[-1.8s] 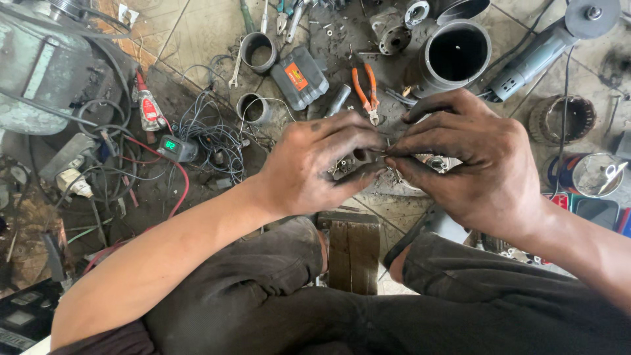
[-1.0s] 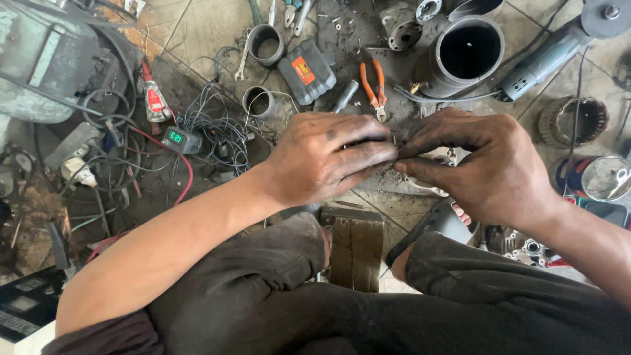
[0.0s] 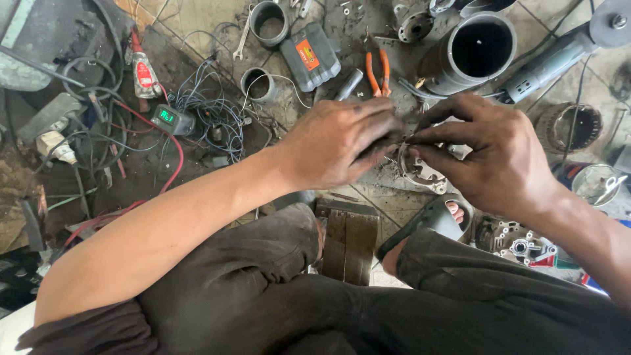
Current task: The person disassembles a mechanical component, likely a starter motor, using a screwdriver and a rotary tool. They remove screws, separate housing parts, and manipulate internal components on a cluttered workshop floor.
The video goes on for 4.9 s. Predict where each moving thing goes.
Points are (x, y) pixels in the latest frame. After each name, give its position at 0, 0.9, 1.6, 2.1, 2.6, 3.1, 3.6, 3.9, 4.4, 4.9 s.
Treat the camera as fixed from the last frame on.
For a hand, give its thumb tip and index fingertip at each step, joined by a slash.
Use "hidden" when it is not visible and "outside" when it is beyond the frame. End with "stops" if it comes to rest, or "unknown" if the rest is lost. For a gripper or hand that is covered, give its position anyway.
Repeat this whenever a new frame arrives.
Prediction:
small carbon brush with wire lead: (406, 140) hidden (424, 142) (431, 137) (427, 135) (433, 139) (443, 141) (440, 143) (452, 143) (448, 155)
left hand: (393, 152)/(400, 127) (412, 161)/(416, 137) (415, 148)/(405, 139) (417, 143)/(411, 151) (416, 141)/(414, 149) (413, 141)/(412, 142) (413, 136)/(412, 138) (410, 135)/(408, 136) (414, 140)/(416, 151) (405, 147)/(415, 152)
right hand: (413, 153)/(413, 139) (422, 165)/(407, 149) (435, 151)/(438, 141) (438, 145)/(445, 132) (447, 144)/(439, 138) (438, 149)/(461, 140) (448, 152)/(464, 143) (445, 156)/(456, 141) (464, 158)/(458, 143) (456, 174)/(441, 164)

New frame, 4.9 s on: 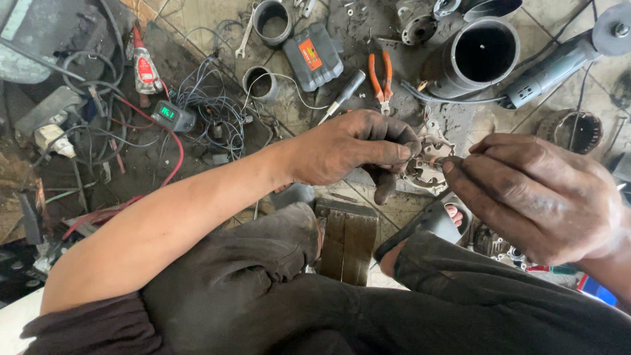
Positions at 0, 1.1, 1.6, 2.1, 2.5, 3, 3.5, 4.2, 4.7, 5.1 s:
round alternator rectifier and brush holder assembly: hidden (318, 149) (346, 125) (353, 129) (347, 128) (344, 129) (339, 127) (347, 122) (373, 135) (383, 141)
small carbon brush with wire lead: (451, 161) (471, 137) (379, 146) (354, 139) hidden hidden hidden hidden hidden hidden
left hand: (408, 151)/(418, 157) (331, 173)/(299, 129) (374, 160)/(314, 102) (369, 163)/(319, 110) (359, 153)/(311, 111) (355, 151)/(306, 115) (355, 150)/(300, 117) (351, 154)/(315, 125) (374, 196)/(335, 132) (382, 201)/(345, 132)
right hand: (457, 180)/(444, 170) (482, 147)/(477, 125) (383, 150)/(387, 139) (358, 142)/(360, 130) (353, 147)/(356, 136) (347, 145)/(351, 136) (347, 148)/(351, 139) (350, 146)/(353, 136) (368, 158)/(373, 148) (376, 166)/(382, 153)

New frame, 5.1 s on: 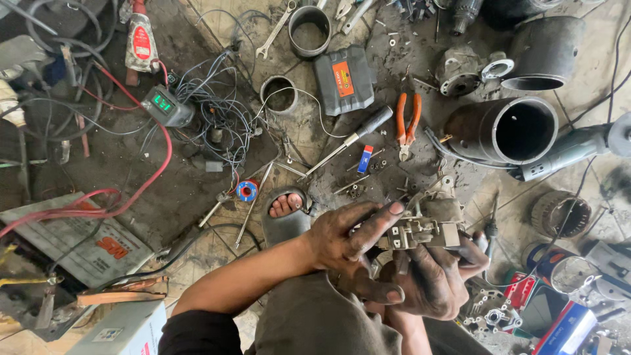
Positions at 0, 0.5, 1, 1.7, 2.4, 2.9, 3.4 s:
round alternator rectifier and brush holder assembly: (418, 232) (422, 244) (422, 242) (424, 253) (422, 246) (422, 243) (415, 253)
left hand: (395, 298)/(386, 220) (398, 300)/(410, 276) (390, 276)/(417, 306) (390, 290)/(417, 308) (394, 283)/(423, 298) (390, 273)/(420, 293) (391, 272)/(415, 284)
right hand: (398, 250)/(411, 241) (406, 260)/(421, 258) (406, 261)/(421, 252) (395, 252)/(424, 262) (413, 264)/(431, 262) (406, 258)/(429, 254) (403, 262)/(422, 246)

